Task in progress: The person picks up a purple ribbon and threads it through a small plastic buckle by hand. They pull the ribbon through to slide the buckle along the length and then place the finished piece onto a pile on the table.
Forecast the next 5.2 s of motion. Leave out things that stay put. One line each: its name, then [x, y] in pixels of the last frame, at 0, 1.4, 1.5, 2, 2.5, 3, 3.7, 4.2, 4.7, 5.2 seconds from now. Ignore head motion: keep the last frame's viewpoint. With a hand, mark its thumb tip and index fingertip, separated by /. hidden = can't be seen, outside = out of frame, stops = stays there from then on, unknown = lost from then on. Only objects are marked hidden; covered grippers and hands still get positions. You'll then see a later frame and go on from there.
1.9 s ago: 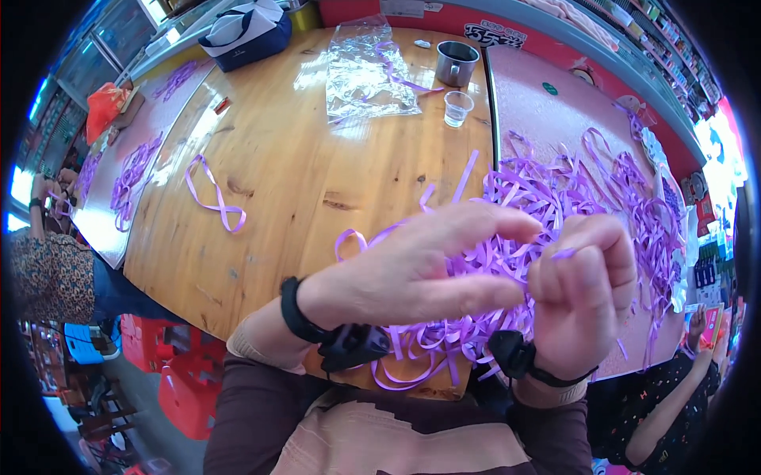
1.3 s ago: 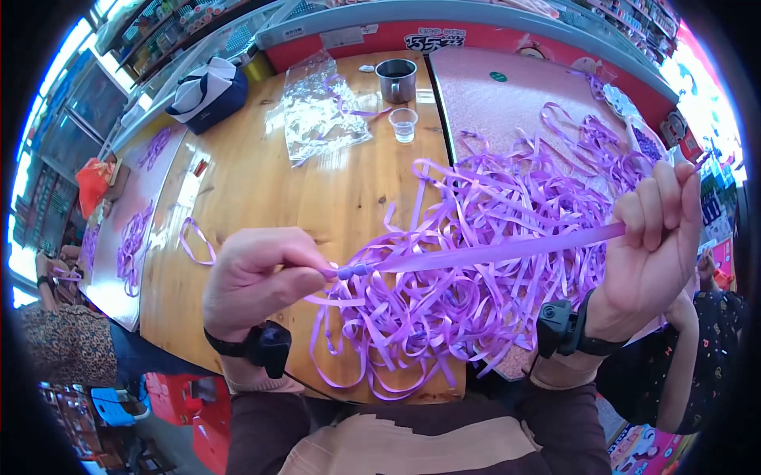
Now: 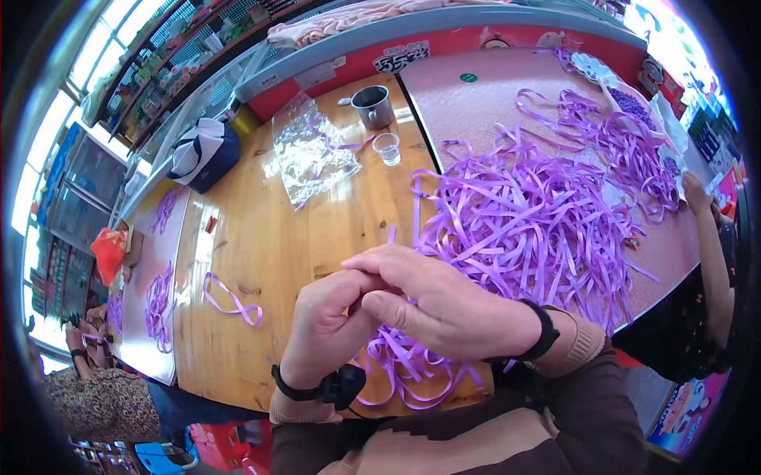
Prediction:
purple ribbon with small buckle: hidden [377, 310] [375, 313] [373, 301] hidden hidden [385, 297] [367, 292] [383, 292] [392, 290]
left hand: [382, 298]/[380, 290] [367, 319]/[361, 315] [368, 319]/[363, 315] [361, 297]/[366, 295] [384, 310]/[375, 311] [375, 279]/[377, 280] [378, 308]/[383, 297] [367, 300]/[371, 292] [369, 295]/[371, 285] [378, 296]/[383, 282]
right hand: [376, 299]/[362, 267] [382, 323]/[372, 297] [389, 324]/[379, 302] [392, 311]/[394, 302] [405, 296]/[406, 290] [402, 280]/[405, 279] [397, 296]/[387, 287] [396, 298]/[377, 291] [397, 289]/[389, 283] [405, 282]/[398, 278]

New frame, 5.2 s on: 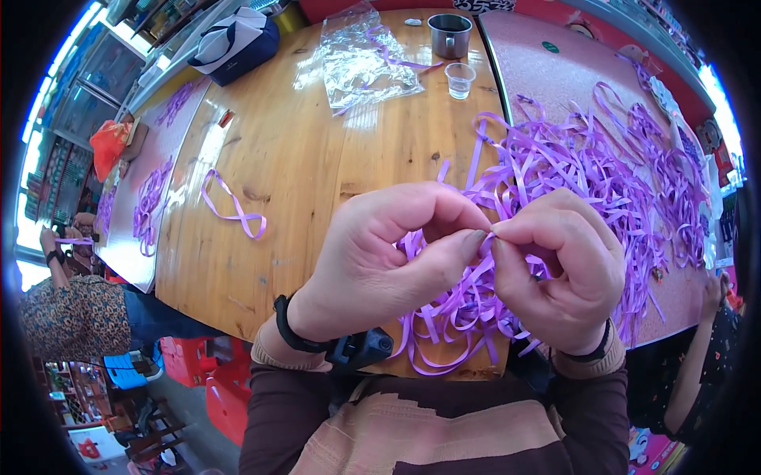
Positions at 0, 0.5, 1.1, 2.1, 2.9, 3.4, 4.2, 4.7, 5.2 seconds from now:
purple ribbon with small buckle: [489, 240] [474, 241] [482, 253] [396, 196] [443, 266] [367, 331] [435, 308] [376, 325] [436, 367]
left hand: [466, 242]/[476, 226] [441, 239]/[455, 237] [479, 255]/[483, 238] [183, 121]/[191, 114] [287, 257]/[287, 257] [147, 304]/[154, 300] [190, 287]/[191, 284] [186, 286]/[190, 281] [251, 279]/[255, 262]
right hand: [506, 235]/[511, 229] [490, 251]/[499, 237] [512, 256]/[516, 245] [592, 245]/[558, 182] [636, 239]/[621, 241] [690, 268]/[684, 258] [671, 329]/[667, 305] [632, 374]/[627, 353] [544, 370]/[551, 344]

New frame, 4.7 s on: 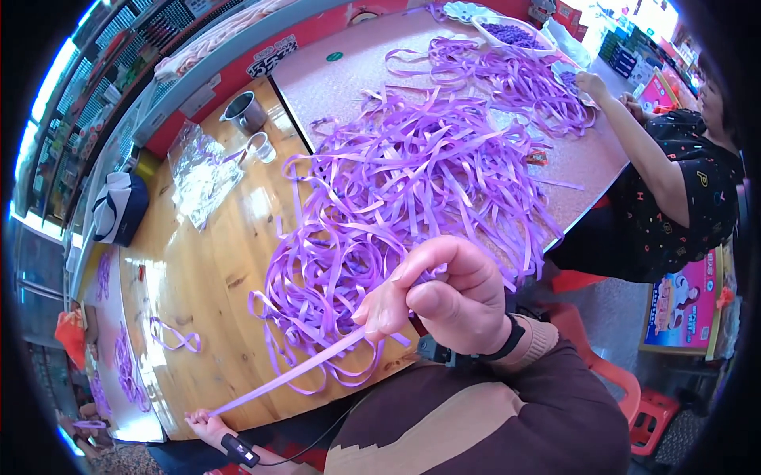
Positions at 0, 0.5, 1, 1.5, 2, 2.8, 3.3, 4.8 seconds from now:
purple ribbon with small buckle: [303, 367] [310, 372] [350, 377] [346, 380] [342, 394] [349, 341] [376, 340] [219, 270]
left hand: [184, 416]/[184, 411] [187, 370]/[188, 360] [337, 362]/[325, 340] [321, 342]/[314, 344] [317, 347]/[312, 332] [185, 415]/[190, 406] [201, 440]/[206, 420] [212, 285]/[204, 269]
right hand: [436, 288]/[409, 274] [362, 333]/[351, 309] [354, 357]/[354, 328] [351, 357]/[343, 333] [358, 347]/[347, 331] [545, 149]/[530, 139] [543, 142]/[529, 139] [227, 271]/[227, 253]

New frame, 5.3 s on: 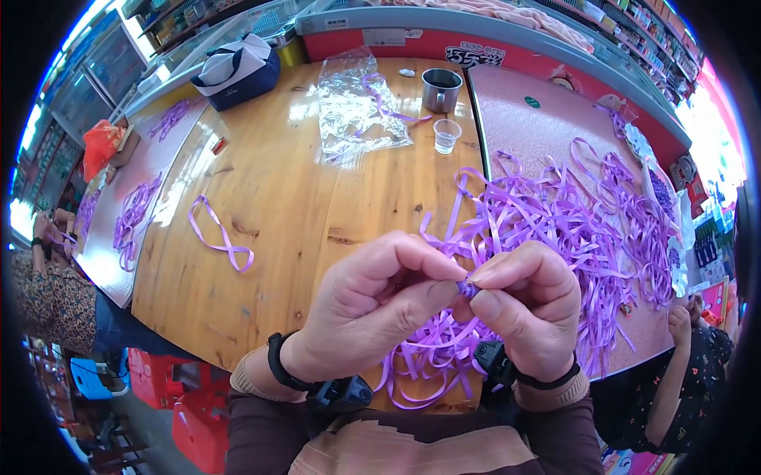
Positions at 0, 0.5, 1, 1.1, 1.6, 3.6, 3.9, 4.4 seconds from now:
purple ribbon with small buckle: [465, 289] [464, 290] [462, 297] [460, 296] [460, 288] [464, 311] [458, 293] [465, 294]
left hand: [451, 294]/[453, 275] [450, 298]/[447, 284] [453, 302]/[448, 289] [454, 304]/[448, 287] [441, 298]/[445, 278] [460, 322]/[464, 301] [459, 303]/[459, 282] [458, 302]/[466, 279]
right hand: [481, 307]/[485, 280] [468, 303]/[487, 289] [469, 300]/[482, 295] [466, 304]/[478, 295] [472, 299]/[473, 278] [482, 302]/[467, 316] [479, 276]/[459, 313] [505, 266]/[464, 308]

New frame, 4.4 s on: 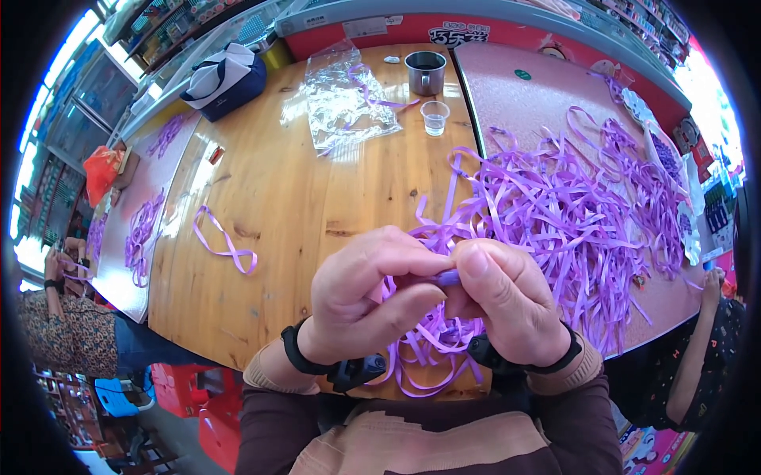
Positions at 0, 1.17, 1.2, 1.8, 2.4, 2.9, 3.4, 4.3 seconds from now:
purple ribbon with small buckle: [445, 279] [209, 291] stops
purple ribbon with small buckle: hidden hidden hidden hidden [470, 274] [441, 221] [334, 229] [502, 137]
left hand: [438, 289]/[441, 264] [287, 279]/[289, 267] [309, 285]/[312, 271] [353, 256]/[358, 251] [434, 270]/[430, 243] [356, 175]/[404, 166] [228, 174]/[254, 172] [482, 111]/[486, 126]
right hand: [478, 247]/[442, 294] [519, 239]/[486, 206] [519, 240]/[486, 209] [534, 221]/[501, 221] [431, 348]/[404, 276] [421, 323]/[398, 266] [456, 282]/[437, 274] [531, 159]/[527, 145]

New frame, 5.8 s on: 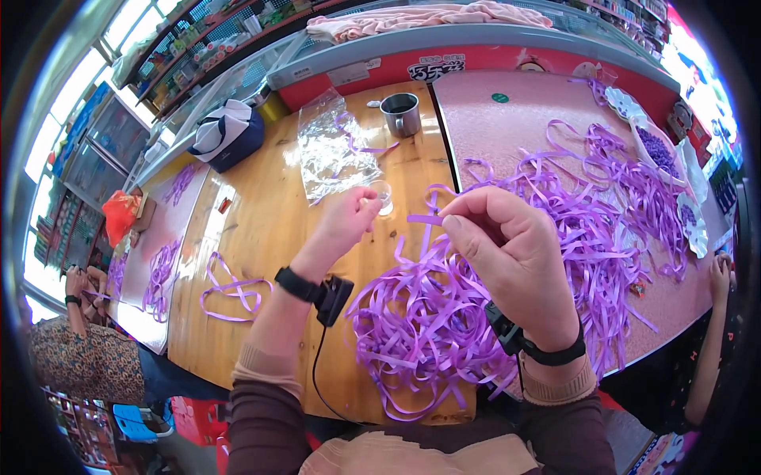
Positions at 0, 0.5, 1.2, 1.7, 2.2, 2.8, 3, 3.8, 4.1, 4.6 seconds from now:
purple ribbon with small buckle: [428, 220] [402, 257] [394, 270] [394, 266] [391, 257] [397, 276] [391, 280] [387, 276] [395, 276] [398, 276]
left hand: [383, 202]/[380, 208] [377, 238]/[399, 260] [381, 270]/[390, 281] [392, 277]/[382, 268] [383, 260]/[381, 253] [390, 287]/[393, 278] [385, 280]/[389, 275] [386, 288]/[383, 274] stops
right hand: [457, 223]/[452, 222] [426, 259]/[422, 251] [412, 283]/[404, 266] [416, 277]/[414, 269] [410, 277]/[406, 266] [412, 277]/[403, 265] [408, 282]/[399, 270] [406, 282]/[396, 269] [413, 277]/[403, 267] [414, 272]/[411, 269]

